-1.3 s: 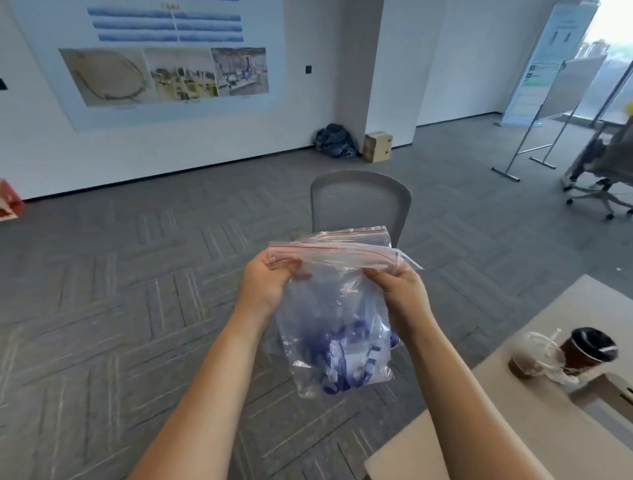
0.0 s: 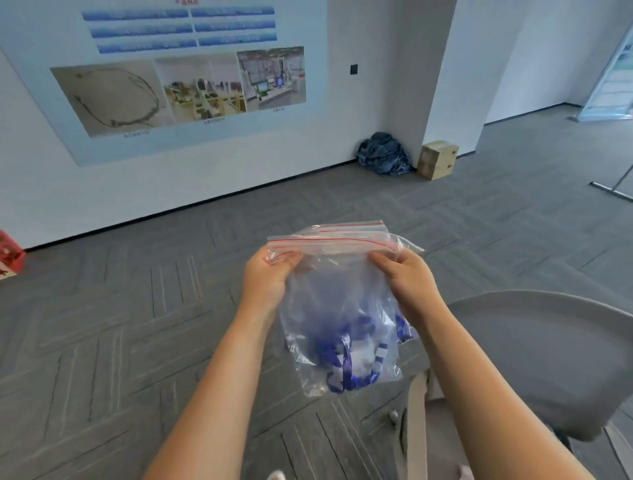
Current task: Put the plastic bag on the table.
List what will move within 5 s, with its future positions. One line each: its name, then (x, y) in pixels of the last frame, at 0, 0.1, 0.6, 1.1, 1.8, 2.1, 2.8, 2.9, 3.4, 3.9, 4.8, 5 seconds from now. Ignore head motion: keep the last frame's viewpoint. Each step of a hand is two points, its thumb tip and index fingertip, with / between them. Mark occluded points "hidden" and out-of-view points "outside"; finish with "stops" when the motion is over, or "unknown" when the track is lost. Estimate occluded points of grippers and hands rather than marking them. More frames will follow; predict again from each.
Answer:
bunch of clear zip bags with blue lanyards: (339, 307) (336, 265) (371, 178) (424, 131) (570, 127) outside outside outside outside outside hidden hidden
left hand: (299, 258)/(299, 249) (306, 222)/(306, 215) (359, 147)/(361, 145) (417, 108)/(419, 107) (580, 109)/(583, 106) outside outside outside outside unknown
right hand: (371, 255)/(365, 256) (365, 224)/(360, 223) (399, 152)/(396, 150) (450, 117)/(448, 115) (610, 119)/(609, 117) outside outside outside outside unknown

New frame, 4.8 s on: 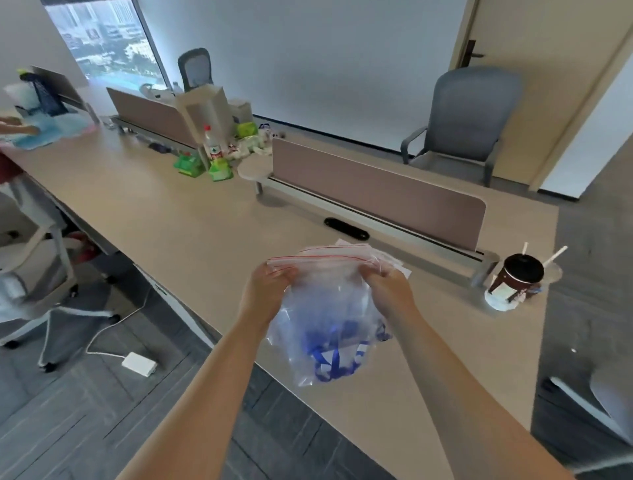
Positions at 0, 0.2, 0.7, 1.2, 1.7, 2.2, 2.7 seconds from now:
bunch of clear zip bags with blue lanyards: (326, 313) (319, 293) (298, 289) (332, 300) (340, 306) stops
left hand: (300, 270)/(300, 268) (300, 254)/(302, 252) (293, 251)/(296, 251) (339, 256)/(332, 250) (336, 268)/(336, 262) (341, 280)/(344, 270) (342, 273)/(345, 260)
right hand: (365, 264)/(353, 274) (356, 252)/(345, 257) (340, 266)/(332, 270) (371, 278)/(370, 285) (378, 285)/(383, 291) (371, 295)/(397, 295) (370, 294)/(390, 293)

